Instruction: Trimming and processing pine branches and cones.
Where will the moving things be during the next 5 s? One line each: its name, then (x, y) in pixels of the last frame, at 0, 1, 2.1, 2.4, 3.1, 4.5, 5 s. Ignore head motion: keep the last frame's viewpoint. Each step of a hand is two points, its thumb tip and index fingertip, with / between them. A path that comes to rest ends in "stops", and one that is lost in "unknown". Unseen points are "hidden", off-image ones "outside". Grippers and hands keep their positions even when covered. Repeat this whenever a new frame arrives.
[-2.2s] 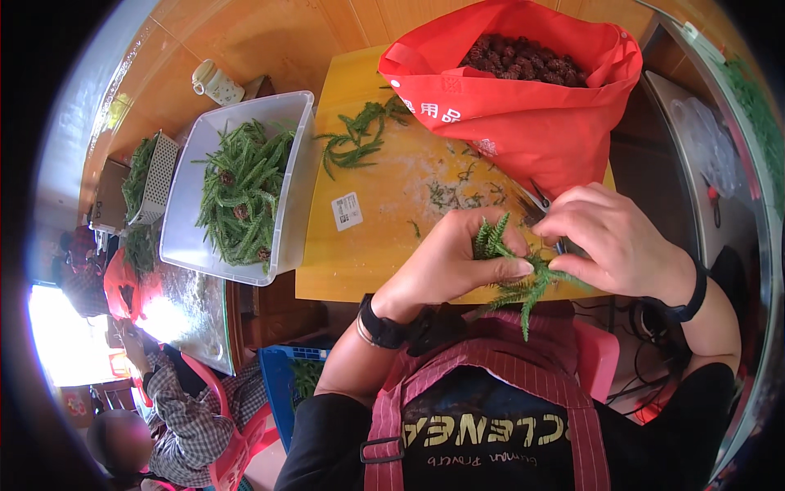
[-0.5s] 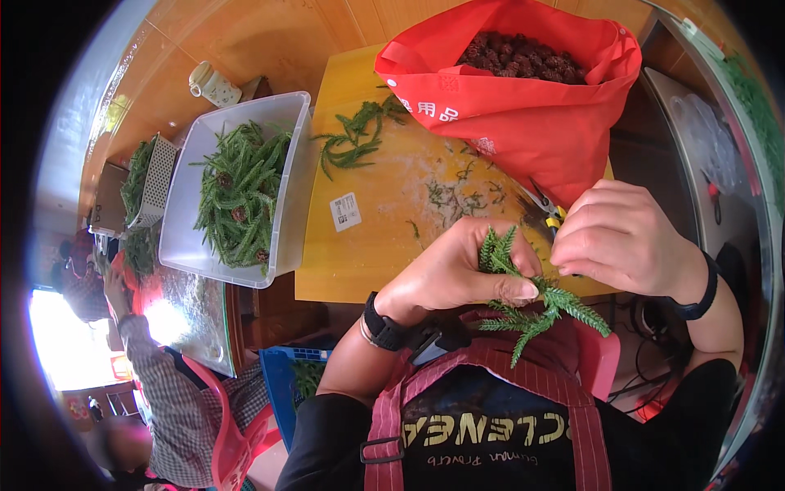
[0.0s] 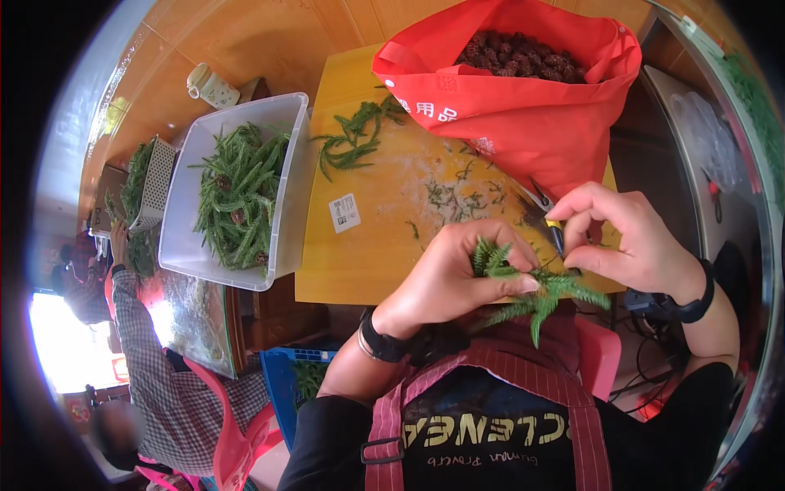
green pine sprig with cone: (532, 285) (520, 292) (501, 298) (501, 304) (498, 311) (497, 236) (497, 228)
yellow and black needle-nose pliers: (549, 215) (551, 214) (575, 259) (574, 260) (571, 267) (586, 256) (585, 254)
left hand: (529, 284)/(515, 271) (516, 285)/(505, 267) (496, 280)/(492, 266) (495, 284)/(493, 270) (493, 294)/(495, 280) (493, 255)/(491, 248) (486, 257)/(493, 244)
right hand: (569, 258)/(569, 233) (567, 249)/(575, 221) (587, 300)/(593, 271) (585, 296)/(601, 270) (579, 300)/(600, 273) (591, 294)/(616, 282) (593, 286)/(615, 279)

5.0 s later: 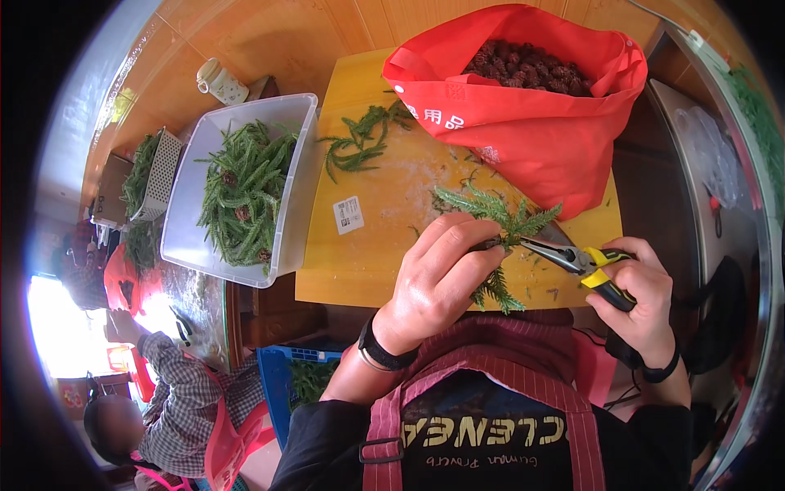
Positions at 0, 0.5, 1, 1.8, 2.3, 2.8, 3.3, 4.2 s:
green pine sprig with cone: (500, 236) (500, 236) (499, 258) (492, 267) (491, 267) (504, 286) (496, 306) (491, 277)
yellow and black needle-nose pliers: (585, 264) (586, 264) (599, 263) (583, 265) (591, 273) (599, 297) (591, 329) (574, 262)
left hand: (488, 263)/(495, 250) (482, 269)/(493, 250) (501, 267)/(487, 261) (502, 277)/(488, 263) (500, 279)/(484, 266) (498, 294)/(492, 284) (499, 314)/(501, 294) (494, 275)/(488, 262)
right hand: (591, 296)/(613, 289) (592, 296)/(614, 291) (597, 307)/(622, 291) (597, 298)/(624, 287) (612, 302)/(635, 285) (625, 317)/(630, 311) (638, 342)/(617, 360) (595, 301)/(618, 280)

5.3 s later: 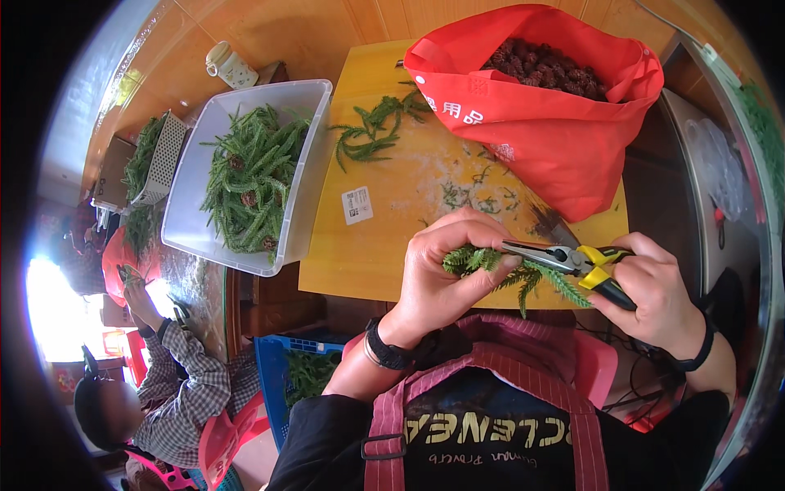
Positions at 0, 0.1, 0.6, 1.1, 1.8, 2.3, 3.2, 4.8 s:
green pine sprig with cone: (513, 269) (510, 269) (506, 259) (505, 249) (511, 238) (508, 229) (506, 253) (492, 228)
yellow and black needle-nose pliers: (581, 263) (581, 262) (598, 260) (611, 246) (570, 211) (548, 199) (573, 173) (532, 261)
left hand: (505, 265)/(500, 251) (508, 266)/(500, 250) (512, 267)/(493, 246) (504, 260)/(489, 243) (499, 247)/(489, 235) (499, 257)/(499, 251) (509, 260)/(502, 233) (492, 262)/(478, 241)
right hand: (589, 305)/(618, 284) (591, 306)/(620, 284) (613, 299)/(639, 278) (609, 294)/(626, 262) (552, 267)/(569, 238) (522, 262)/(538, 243) (558, 239)/(561, 228) (545, 321)/(567, 288)

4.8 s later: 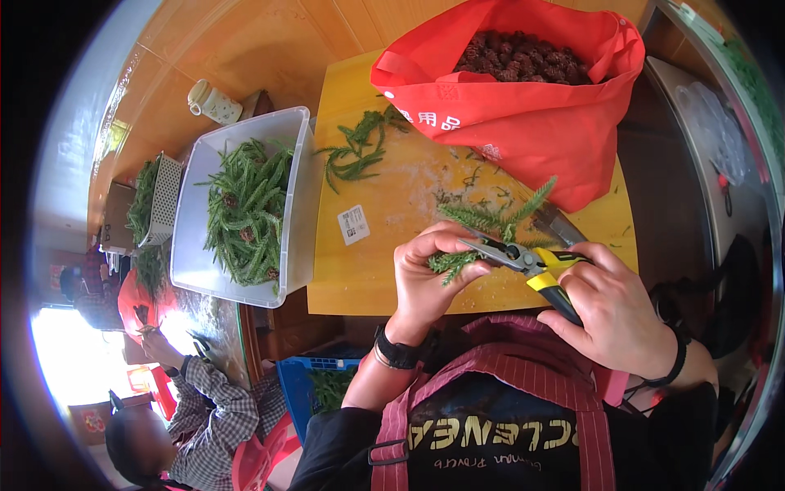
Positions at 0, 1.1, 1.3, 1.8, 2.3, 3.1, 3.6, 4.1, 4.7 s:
green pine sprig with cone: (483, 236) (483, 236) (476, 236) (461, 243) (463, 248) (475, 269) (480, 266) (477, 265) (483, 259)
yellow and black needle-nose pliers: (530, 263) (516, 254) (509, 251) (487, 249) (523, 193) (488, 215) (508, 196) (529, 166) (507, 195)
left hand: (487, 270)/(471, 250) (488, 267)/(473, 258) (477, 262)/(465, 254) (456, 248)/(451, 239) (453, 250)/(448, 237) (479, 268)/(474, 251) (483, 267)/(477, 252) (470, 269)/(461, 251) (493, 282)/(471, 239)
right hand: (549, 324)/(569, 286) (531, 308)/(545, 275) (526, 295)/(541, 276) (504, 280)/(525, 272) (534, 244)/(536, 233) (504, 251)/(508, 247) (513, 241)/(518, 236) (526, 228)/(533, 210) (497, 269)/(527, 250)

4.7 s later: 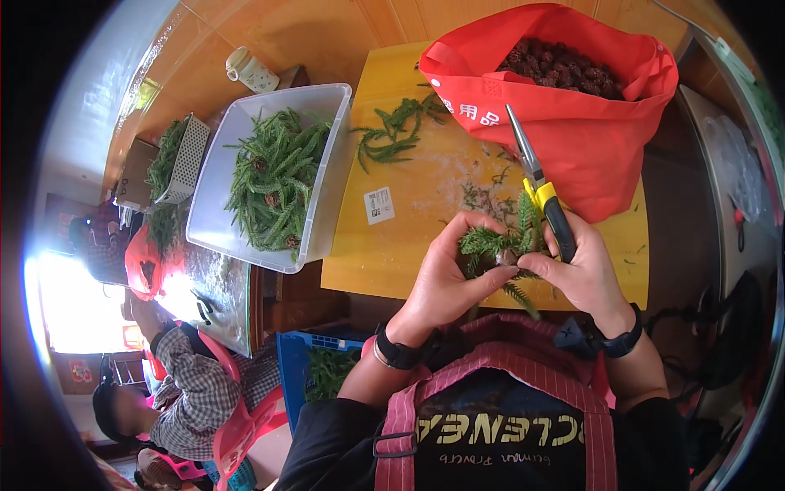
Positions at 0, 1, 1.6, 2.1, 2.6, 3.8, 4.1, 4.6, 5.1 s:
green pine sprig with cone: (505, 250) (479, 260) (192, 157) hidden hidden hidden hidden hidden hidden
yellow and black needle-nose pliers: (540, 189) (585, 209) (639, 265) (622, 249) stops
left hand: (512, 274)/(497, 230) (465, 264)/(464, 238) (219, 167)/(186, 156) (410, 165)/(401, 138) (418, 168)/(405, 155) (480, 238)/(489, 204) (492, 232)/(496, 186) (499, 234)/(501, 190) (510, 129)/(495, 114)
right hand: (518, 262)/(548, 248) (594, 250)/(594, 247) (650, 286)/(656, 277) (632, 287)/(639, 272) (621, 260)/(625, 247) (558, 86)/(540, 52) (537, 104)/(522, 62) (520, 132)/(502, 96) (525, 102)/(509, 81)

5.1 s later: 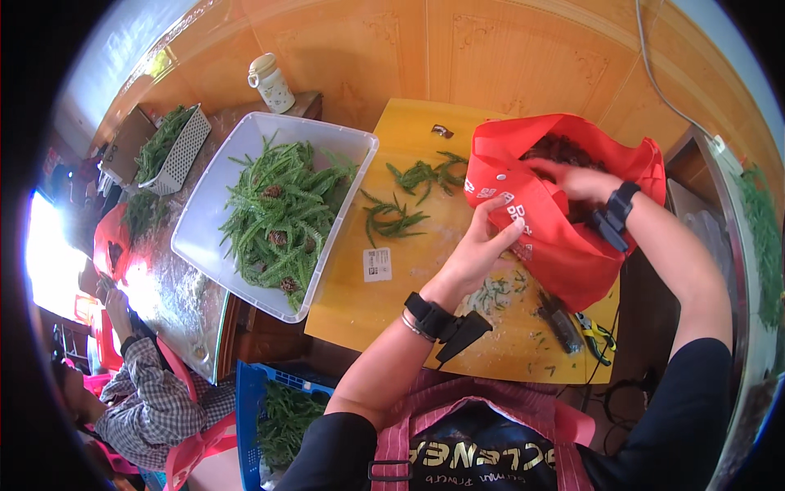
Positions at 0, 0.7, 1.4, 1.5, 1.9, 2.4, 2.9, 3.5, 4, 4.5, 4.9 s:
handful of brown pine cones: hidden hidden (543, 198) (542, 200) (535, 201) (578, 171) (615, 177) (492, 276) (503, 285) (506, 287) (496, 279)
left hand: (524, 223)/(508, 200) (525, 203)/(505, 188) (538, 218)/(526, 198) (531, 223)/(516, 188) (529, 242)/(517, 197) (528, 242)/(516, 191) (524, 228)/(516, 199) (472, 263)/(469, 261) (470, 273)/(461, 253) (484, 298)/(481, 275) (519, 333)/(522, 314)
right hand: (534, 191)/(522, 166) (548, 217)/(539, 171) (552, 221)/(537, 190) (555, 221)/(541, 193) (550, 221)/(534, 195) (573, 187)/(563, 167) (609, 203)/(601, 177) (493, 293)/(489, 258) (558, 371)/(559, 350) (534, 306)/(539, 296) (531, 270)/(531, 274)

